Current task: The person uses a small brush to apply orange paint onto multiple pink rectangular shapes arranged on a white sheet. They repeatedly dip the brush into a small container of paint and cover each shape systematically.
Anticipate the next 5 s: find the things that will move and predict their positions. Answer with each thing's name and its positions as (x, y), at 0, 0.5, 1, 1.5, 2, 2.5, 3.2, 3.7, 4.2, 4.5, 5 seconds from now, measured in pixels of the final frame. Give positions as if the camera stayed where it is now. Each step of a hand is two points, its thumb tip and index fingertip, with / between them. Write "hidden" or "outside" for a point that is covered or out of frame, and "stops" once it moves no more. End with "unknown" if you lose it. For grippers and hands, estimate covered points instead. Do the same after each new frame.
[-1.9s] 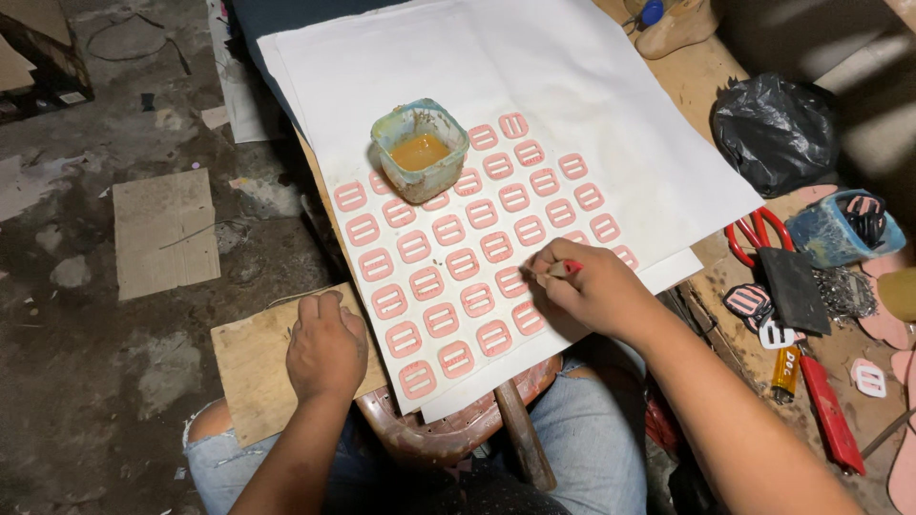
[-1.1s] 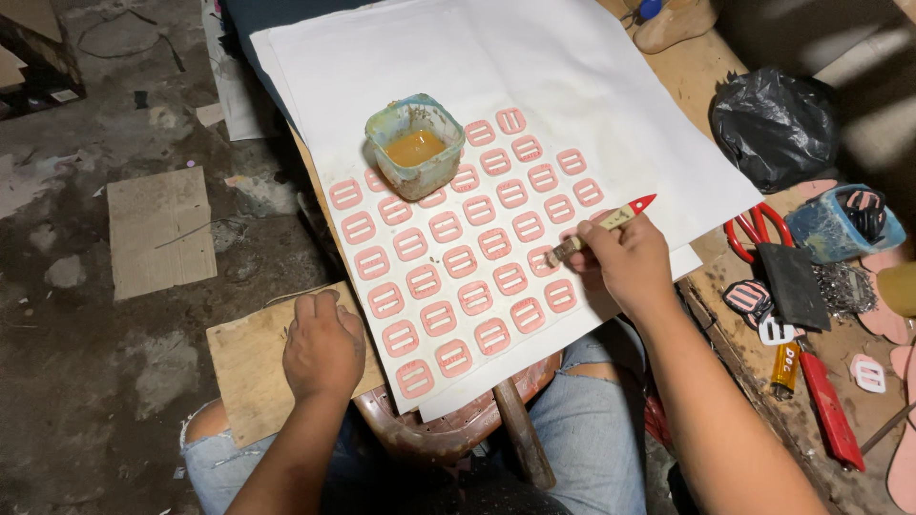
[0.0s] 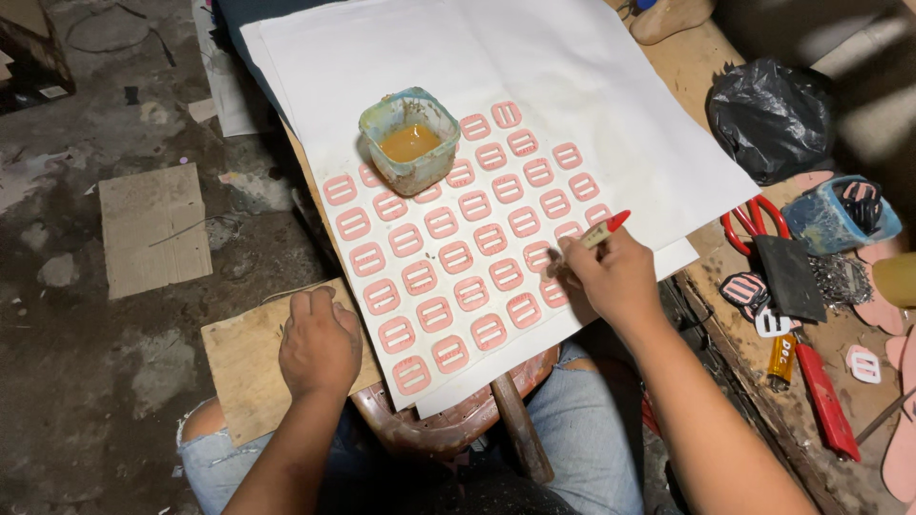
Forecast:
small paintbrush with red-tipped handle: (591, 239) (592, 224) (555, 234) (577, 244) (583, 231) (545, 245) (595, 226) (551, 276) (561, 239) (489, 110) (557, 91)
right hand: (566, 244)/(573, 247) (572, 228)/(580, 226) (536, 248)/(534, 240) (566, 256)/(564, 242) (566, 232)/(573, 222) (536, 255)/(545, 250) (573, 224)/(583, 219) (531, 263)/(546, 271) (541, 234)/(551, 239) (472, 112)/(471, 112) (547, 79)/(547, 97)

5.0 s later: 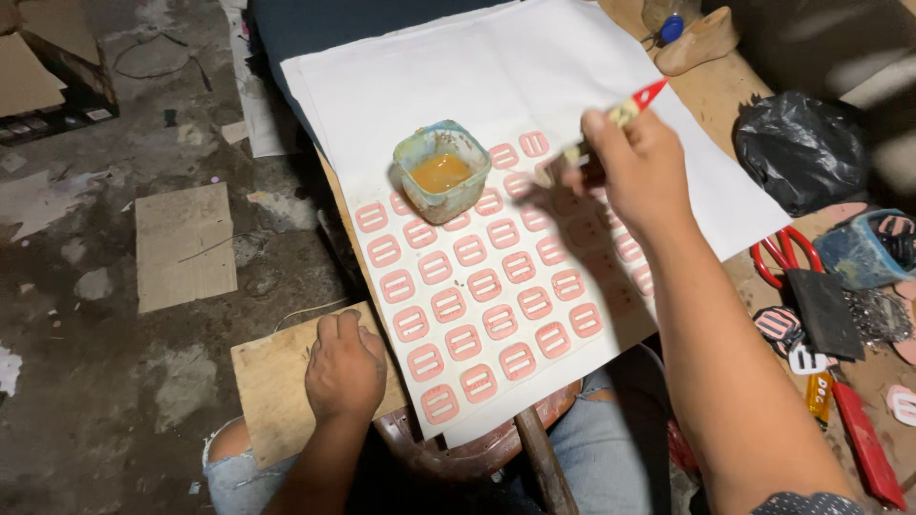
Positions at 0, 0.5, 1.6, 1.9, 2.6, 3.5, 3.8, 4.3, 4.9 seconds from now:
small paintbrush with red-tipped handle: (604, 133) (595, 223) (593, 207) (573, 194) (553, 240) (606, 232) (577, 246) (599, 216) (589, 228)
right hand: (594, 121)/(591, 138) (583, 230)/(586, 230) (575, 212)/(582, 214) (558, 207)/(580, 205) (541, 252)/(555, 249) (586, 239)/(598, 246) (555, 250)/(571, 261) (581, 221)/(588, 220) (569, 235)/(571, 232)

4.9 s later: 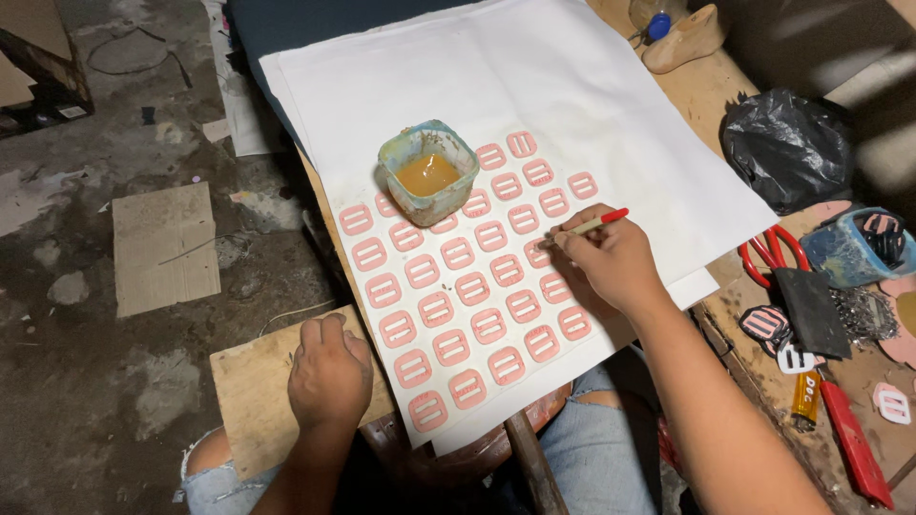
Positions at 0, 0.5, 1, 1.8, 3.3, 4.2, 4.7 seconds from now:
small paintbrush with red-tipped handle: (582, 229) (601, 231) (592, 254) (565, 251) (592, 235) (583, 238) (436, 150)
right hand: (561, 237)/(563, 233) (583, 227)/(584, 230) (566, 250)/(577, 258) (551, 256)/(548, 241) (572, 239)/(579, 233) (571, 234)/(565, 234) (427, 159)/(432, 151)

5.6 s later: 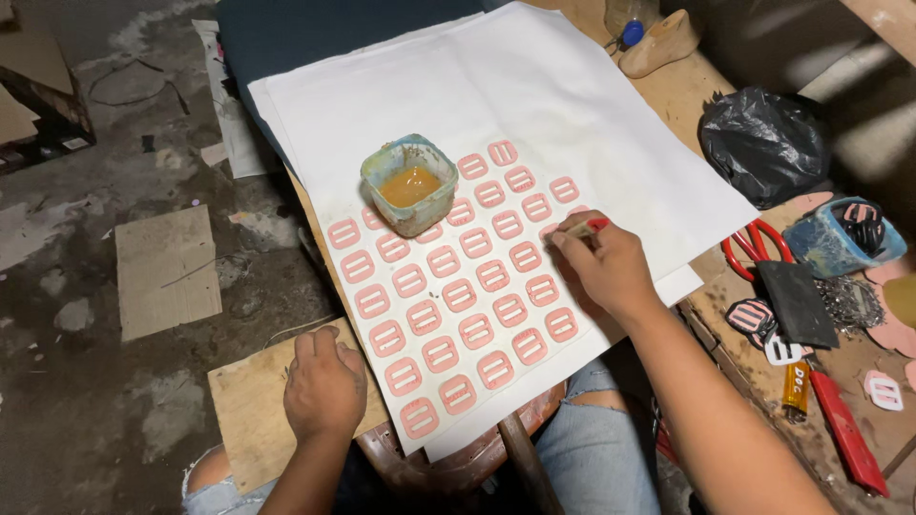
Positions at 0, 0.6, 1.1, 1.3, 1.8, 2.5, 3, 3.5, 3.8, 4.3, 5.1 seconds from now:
small paintbrush with red-tipped handle: (575, 232) (590, 195) (570, 195) (580, 188) (585, 190) (567, 228) (570, 251) (429, 152) (450, 129) (610, 213) (589, 227)
left hand: (345, 349)/(334, 334) (351, 340)/(340, 329) (350, 340)/(340, 329) (351, 340)/(341, 328) (350, 338)/(342, 326) (353, 337)/(344, 324) (354, 336)/(343, 324) (353, 331)/(343, 317) (353, 333)/(342, 320) (359, 334)/(348, 322) (360, 333)/(349, 322)
right hand: (568, 231)/(569, 225) (573, 205)/(583, 202) (553, 203)/(555, 207) (559, 191)/(562, 195) (564, 197)/(584, 198) (561, 237)/(558, 228) (558, 260)/(551, 252) (420, 171)/(424, 155) (437, 142)/(441, 133) (595, 209)/(594, 212) (568, 224)/(576, 240)

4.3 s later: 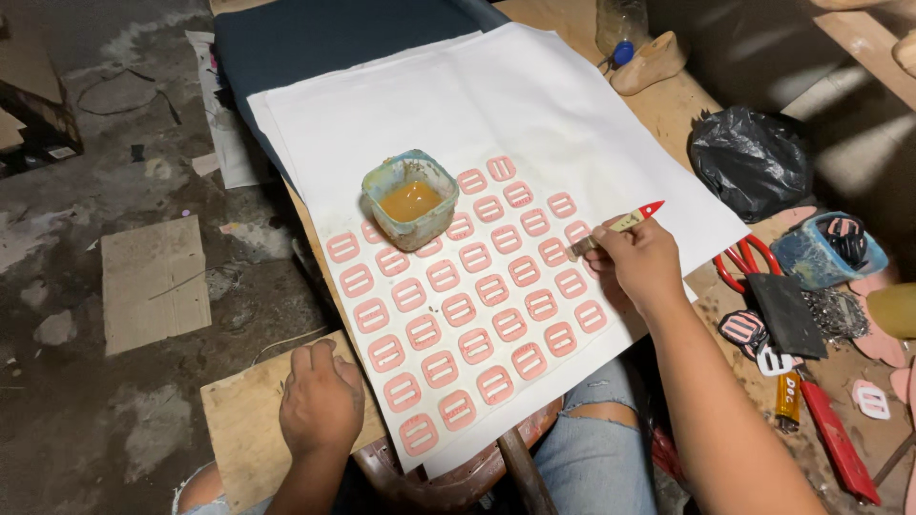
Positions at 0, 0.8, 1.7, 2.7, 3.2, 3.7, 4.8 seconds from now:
small paintbrush with red-tipped handle: (615, 229) (594, 243) (582, 257) (608, 228) (588, 216) (571, 214) (604, 233)
right hand: (599, 224)/(599, 228) (571, 241)/(579, 257) (567, 264)/(565, 261) (586, 237)/(590, 239) (570, 227)/(582, 229) (554, 219)/(559, 226) (585, 231)/(586, 249)

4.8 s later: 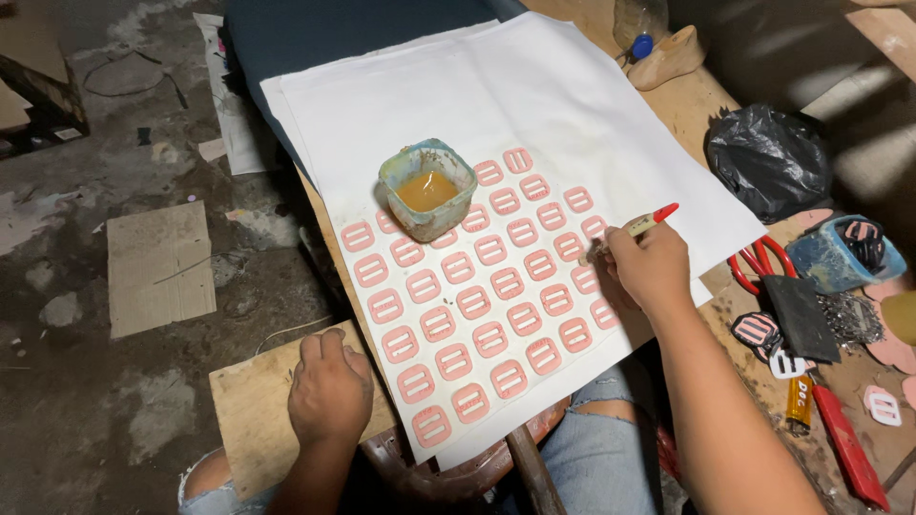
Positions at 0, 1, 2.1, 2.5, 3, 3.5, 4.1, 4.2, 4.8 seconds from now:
small paintbrush with red-tipped handle: (631, 232) (628, 219) (633, 231) (611, 251) (608, 260) (620, 270) (611, 250) (605, 252) (637, 248)
right hand: (611, 229)/(611, 248) (617, 212)/(613, 221) (611, 242)/(630, 238) (595, 261)/(602, 258) (590, 270)/(602, 268) (603, 279)/(609, 278) (595, 260)/(609, 259) (590, 265)/(597, 262) (614, 253)/(621, 263)

